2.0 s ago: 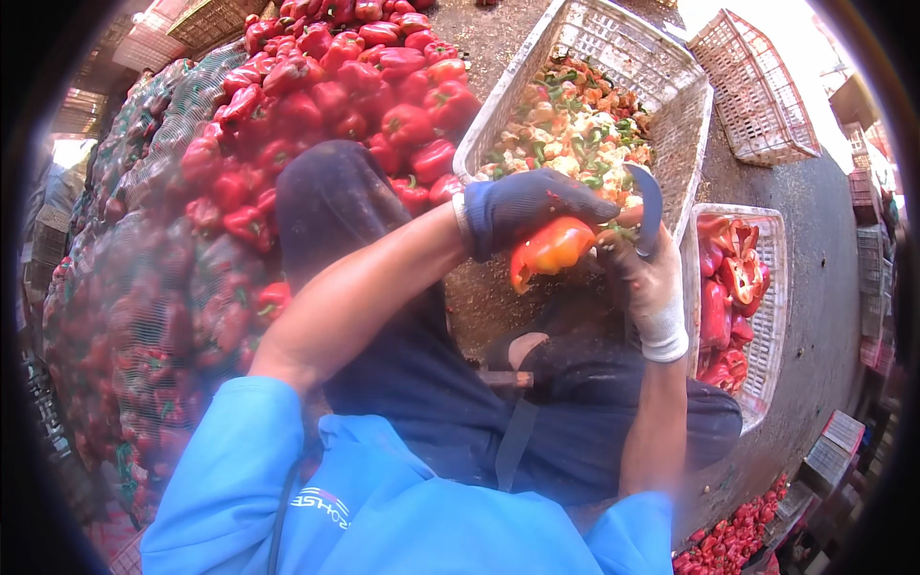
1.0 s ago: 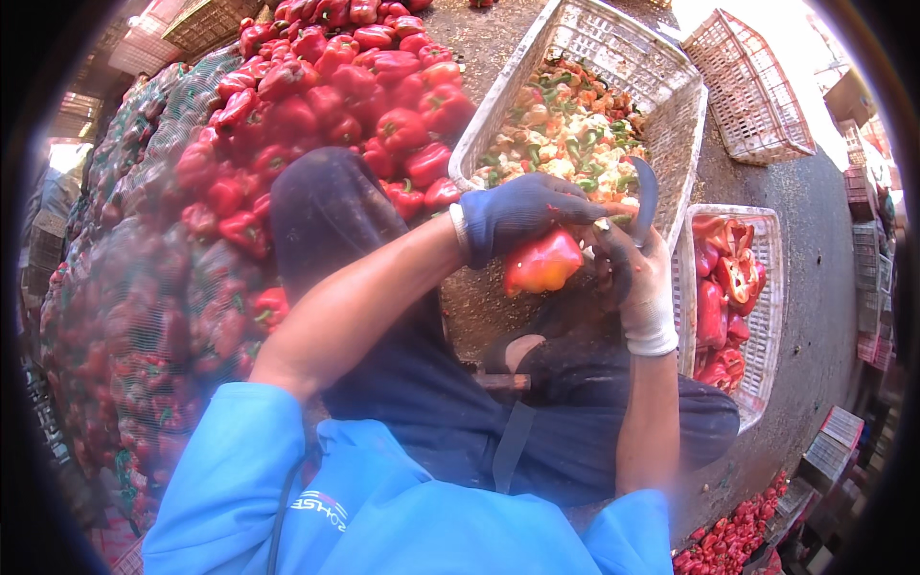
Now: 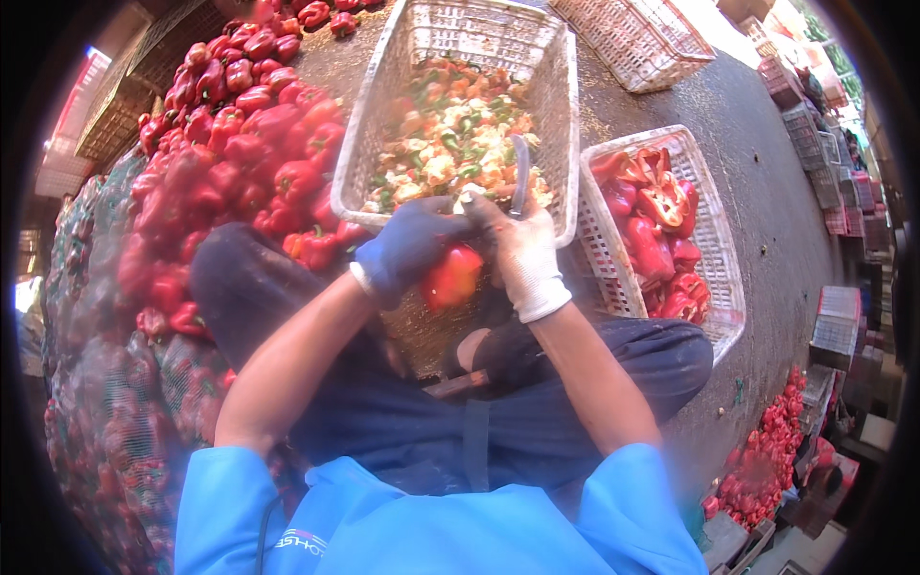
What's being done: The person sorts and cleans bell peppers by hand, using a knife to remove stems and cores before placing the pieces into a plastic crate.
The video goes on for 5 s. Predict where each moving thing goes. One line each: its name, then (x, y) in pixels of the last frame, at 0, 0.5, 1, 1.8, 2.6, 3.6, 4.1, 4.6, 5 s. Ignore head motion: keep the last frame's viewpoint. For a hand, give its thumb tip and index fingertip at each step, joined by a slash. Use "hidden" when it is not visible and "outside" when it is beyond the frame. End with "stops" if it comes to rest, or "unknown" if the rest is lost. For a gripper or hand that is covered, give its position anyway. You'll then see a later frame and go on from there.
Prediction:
curved knife: (520, 172) (517, 170) (556, 164) hidden (543, 116) (568, 141) (584, 146) (428, 55) (515, 96)
orange-red bell pepper piece: (451, 276) (448, 271) (446, 248) (676, 171) hidden hidden hidden hidden hidden
red bell pepper: hidden hidden hidden hidden (270, 370) (273, 365) (253, 367) (199, 130) (408, 140)
left hand: (476, 220)/(466, 233) (465, 218)/(459, 223) (464, 184)/(462, 195) (659, 177)/(650, 172) (280, 390)/(258, 350) (285, 386)/(269, 347) (262, 359)/(249, 346) (191, 109)/(206, 88) (425, 128)/(368, 97)
right hand: (471, 198)/(483, 193) (467, 187)/(481, 189) (520, 160)/(511, 176) (503, 171)/(488, 162) (528, 142)/(530, 140) (543, 163)/(536, 158) (552, 164)/(544, 159) (378, 128)/(397, 74) (453, 135)/(465, 112)

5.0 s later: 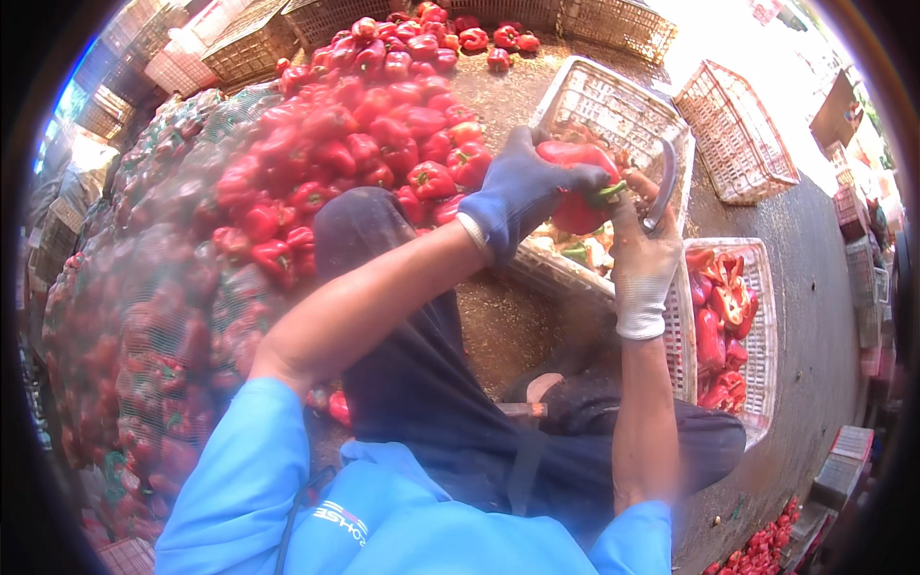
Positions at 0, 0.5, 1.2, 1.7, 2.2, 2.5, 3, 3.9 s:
curved knife: (666, 181) (678, 198) (666, 187) (675, 194) (682, 209) (678, 207) (677, 203) (636, 237)
red bell pepper: (578, 184) (600, 208) (597, 247) (603, 238) (601, 245) (596, 253) (588, 238) (580, 204)
left hand: (600, 180)/(552, 137) (613, 222)/(581, 164) (610, 253)/(612, 223) (602, 248)/(601, 203) (596, 251)/(604, 213) (609, 256)/(615, 235) (594, 222)/(606, 218) (574, 192)/(591, 203)
right hand: (616, 193)/(625, 180) (636, 205)/(636, 201) (632, 216)/(629, 206) (648, 208)/(640, 207) (657, 220)/(645, 218) (654, 222)/(641, 215) (655, 212)/(650, 206) (616, 243)/(630, 200)

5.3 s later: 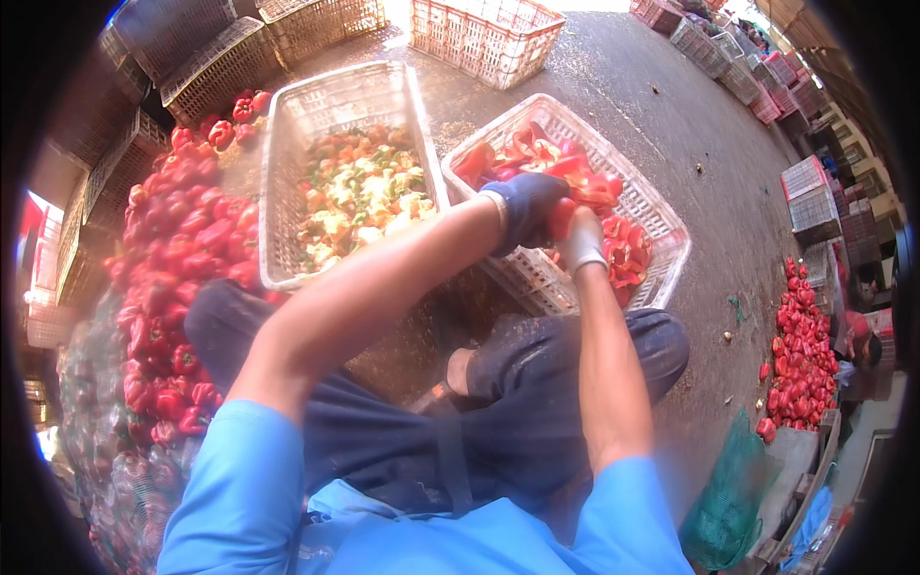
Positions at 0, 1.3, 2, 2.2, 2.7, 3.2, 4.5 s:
curved knife: hidden (369, 95) (431, 174) (419, 172) (412, 186) (377, 180) (363, 186)
red bell pepper: (565, 217) hidden (582, 190) stops
red bell pepper with green stem: hidden (305, 435) (300, 398) (294, 407) (225, 378) (135, 325) (319, 205)
left hand: (561, 227)/(581, 197) (314, 431)/(287, 427) (296, 424)/(282, 423) (294, 415)/(285, 413) (278, 398)/(289, 392) (122, 335)/(127, 310) (336, 219)/(294, 182)
right hand: (552, 212)/(558, 211) (371, 145)/(378, 134) (422, 202)/(417, 197) (418, 204)/(413, 200) (395, 218)/(401, 214) (369, 224)/(363, 208) (366, 222)/(355, 178)

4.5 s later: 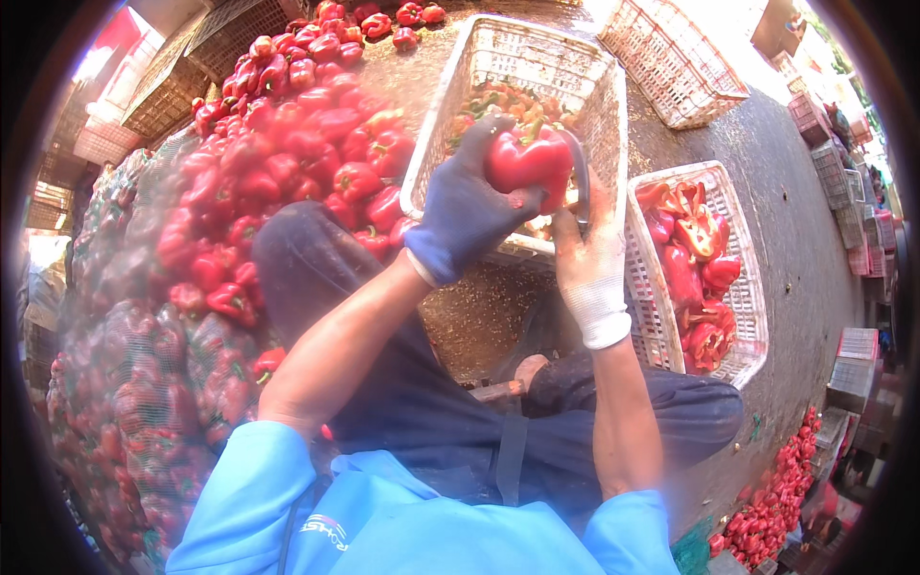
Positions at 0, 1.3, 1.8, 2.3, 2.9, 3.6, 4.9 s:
curved knife: (581, 172) (551, 222) (577, 150) (572, 164) (585, 170) (561, 183) (600, 167)
red bell pepper with green stem: (529, 164) (482, 135) (531, 199) (537, 214) (543, 213) (527, 231) (551, 229)
left hand: (542, 190)/(510, 124) (485, 126)/(468, 118) (532, 193)/(517, 157) (541, 217)/(530, 173) (546, 216)/(535, 172) (552, 213)/(532, 198) (565, 217)/(555, 192)
right hand: (564, 208)/(576, 160) (533, 236)/(544, 205) (539, 197)/(540, 164) (552, 222)/(549, 174) (559, 218)/(559, 177) (551, 226)/(549, 193) (563, 203)/(557, 191)

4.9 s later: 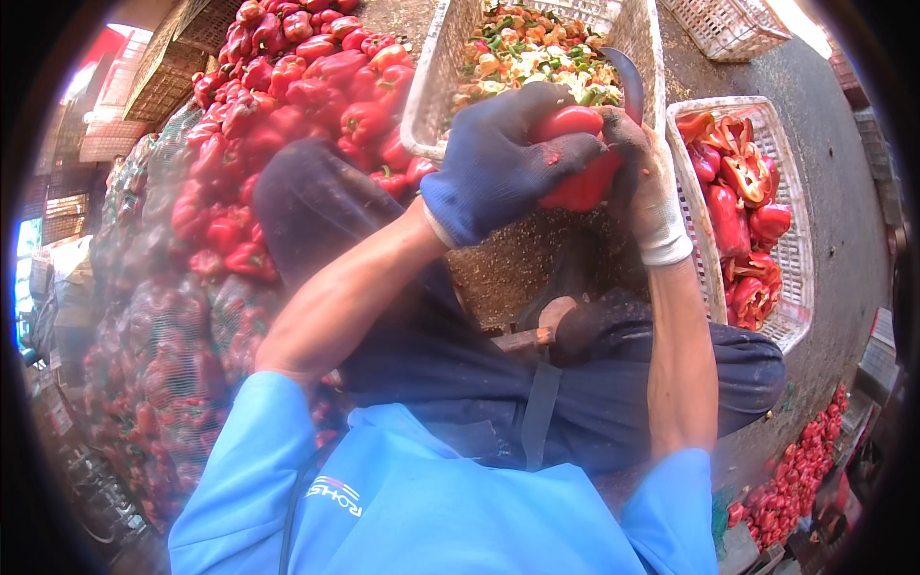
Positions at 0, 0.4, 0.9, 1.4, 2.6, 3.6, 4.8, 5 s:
curved knife: (631, 86) (657, 89) (660, 83) (648, 101) (646, 102) (641, 107) (668, 81) (677, 87)
red bell pepper with green stem: (575, 158) (560, 128) (547, 103) (590, 175) (585, 186) (577, 192) (524, 213) (521, 226)
left hand: (589, 143)/(575, 114) (576, 91)/(564, 78) (575, 101)/(544, 62) (595, 224)/(620, 166) (587, 238)/(610, 176) (595, 210)/(599, 162) (550, 133)/(579, 147) (552, 143)/(587, 154)
right hand: (588, 128)/(581, 115) (628, 124)/(623, 106) (619, 102)/(616, 116) (581, 112)/(572, 123) (580, 120)/(568, 130) (590, 118)/(575, 128) (622, 120)/(607, 115) (627, 126)/(611, 118)

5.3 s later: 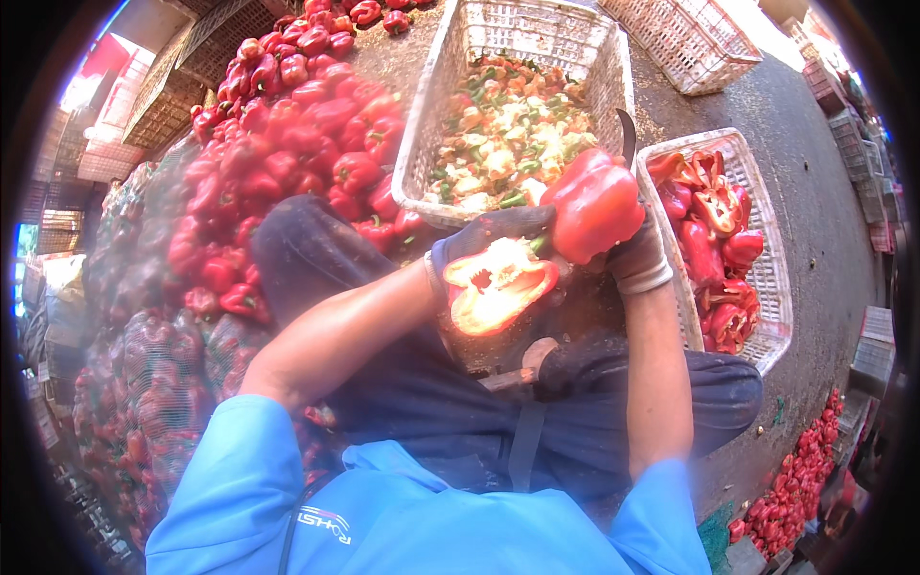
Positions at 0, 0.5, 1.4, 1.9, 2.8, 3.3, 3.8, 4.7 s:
curved knife: (628, 137) (630, 132) (655, 150) (623, 160) (572, 178) (574, 174) (587, 169) (606, 160)
red bell pepper with green stem: (499, 287) (492, 291) (501, 273) (524, 280) (520, 246) (524, 244) (533, 230) (537, 215)
red bell pepper half: (594, 206) (593, 202) (585, 181) (737, 218) hidden hidden hidden hidden
left hand: (539, 210)/(571, 234) (529, 193)/(566, 231) (551, 188)/(566, 214) (555, 196)/(584, 217) (529, 164)/(525, 155) (555, 191)/(549, 151) (552, 182)/(571, 195) (549, 191)/(558, 176)
right hand: (586, 185)/(575, 172) (582, 187)/(572, 169) (621, 177)/(608, 153) (764, 200)/(760, 184) (569, 197)/(549, 230) (555, 202)/(540, 213) (548, 221)/(548, 205) (534, 218)/(545, 193)

